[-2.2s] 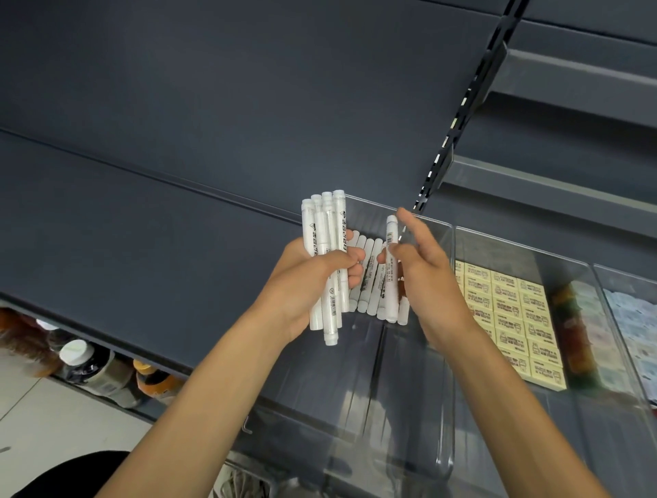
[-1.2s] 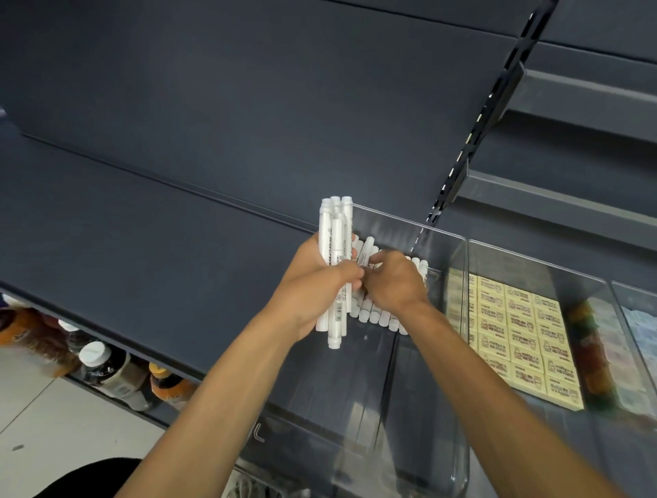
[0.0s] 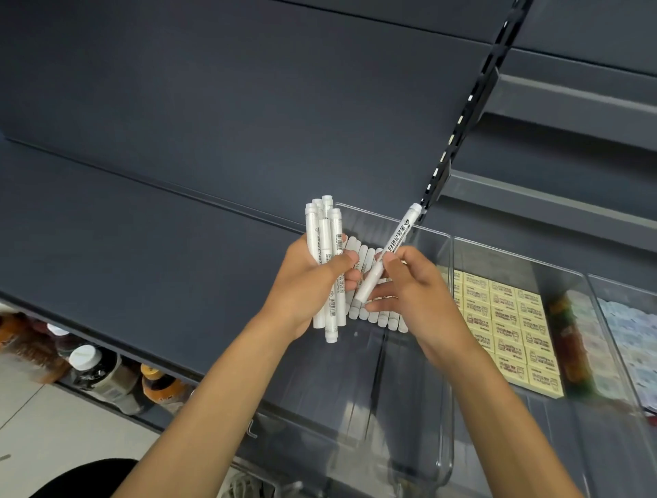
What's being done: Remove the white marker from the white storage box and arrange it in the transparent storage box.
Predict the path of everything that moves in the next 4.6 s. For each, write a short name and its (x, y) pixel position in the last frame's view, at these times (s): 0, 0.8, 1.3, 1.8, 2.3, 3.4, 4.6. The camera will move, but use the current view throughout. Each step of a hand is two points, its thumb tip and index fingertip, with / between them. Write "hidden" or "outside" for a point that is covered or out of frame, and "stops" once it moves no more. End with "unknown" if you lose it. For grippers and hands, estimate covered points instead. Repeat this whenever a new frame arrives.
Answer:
white marker: (387, 255) (392, 246) (357, 265) hidden hidden hidden hidden
white marker: hidden hidden hidden (348, 257) (382, 263) (370, 279) hidden
left hand: (356, 255)/(352, 242) (355, 254)/(352, 240) (346, 230)/(343, 238) (348, 238)/(357, 243) (354, 243)/(357, 241) (348, 240)/(348, 247) (352, 253)/(364, 244)
right hand: (384, 254)/(373, 268) (397, 230)/(391, 237) (363, 237)/(361, 256) (346, 260)/(352, 267) (387, 260)/(369, 253) (368, 257)/(359, 259) (367, 260)/(368, 261)

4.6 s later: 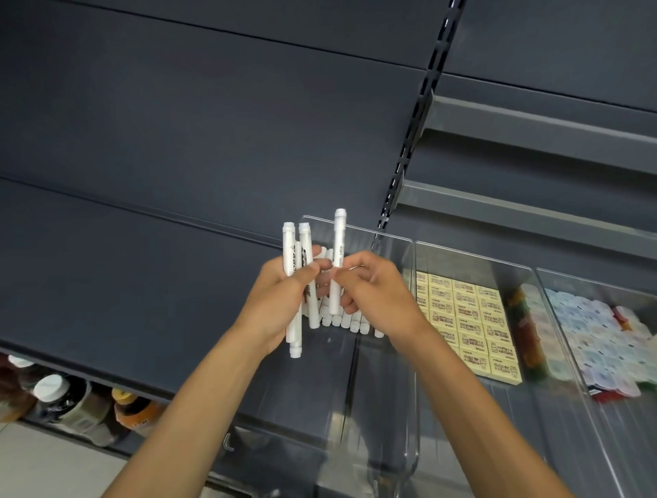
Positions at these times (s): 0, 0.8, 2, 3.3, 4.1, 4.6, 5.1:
bunch of white markers: (300, 284) (289, 280) (291, 281) (289, 288) (308, 287) (309, 275) (314, 291)
white marker: (338, 261) (352, 252) (339, 285) hidden hidden hidden hidden
white marker: hidden hidden hidden (359, 257) (350, 286) hidden hidden
left hand: (318, 262)/(330, 253) (306, 252)/(318, 248) (310, 260)/(316, 248) (313, 267)/(307, 264) (318, 275)/(324, 260) (324, 254)/(330, 257) (322, 256)/(338, 267)
right hand: (333, 267)/(334, 269) (354, 258)/(357, 259) (335, 273)/(344, 268) (370, 237)/(364, 244) (355, 254)/(355, 258) (335, 284)/(327, 290) (320, 292)/(318, 295)

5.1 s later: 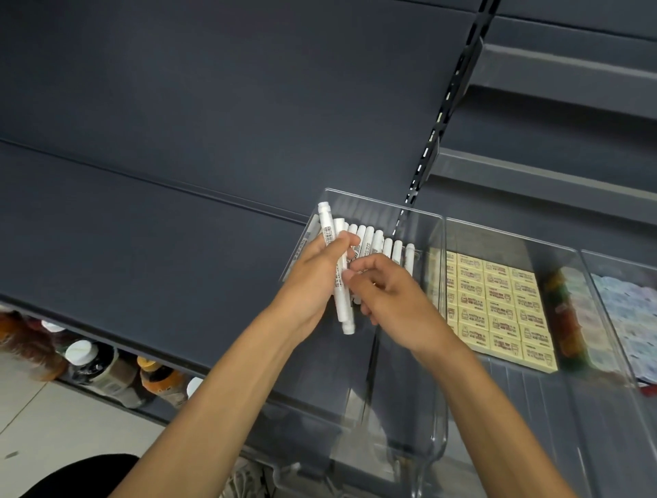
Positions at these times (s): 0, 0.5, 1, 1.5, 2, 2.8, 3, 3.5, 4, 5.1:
white marker: hidden (373, 238) (394, 244) (382, 258) (387, 240) (384, 263) hidden hidden hidden hidden
white marker: hidden (340, 255) (337, 253) (344, 252) (343, 250) (337, 248) (340, 236) (365, 232) (384, 231) (404, 225)
left hand: (346, 230)/(364, 242) (353, 230)/(365, 234) (354, 231)/(359, 235) (360, 231)/(365, 233) (359, 228)/(365, 231) (343, 234)/(345, 231) (344, 229)/(347, 227) (360, 243)/(376, 244) (383, 244)/(405, 234) (375, 251)/(386, 225)
right hand: (344, 268)/(342, 271) (378, 247)/(373, 247) (376, 258)/(383, 235) (377, 277)/(382, 257) (396, 250)/(375, 239) (389, 248)/(397, 231) (392, 245)/(390, 247) (389, 239)/(380, 247) (383, 232)/(383, 242) (400, 219)/(403, 199)

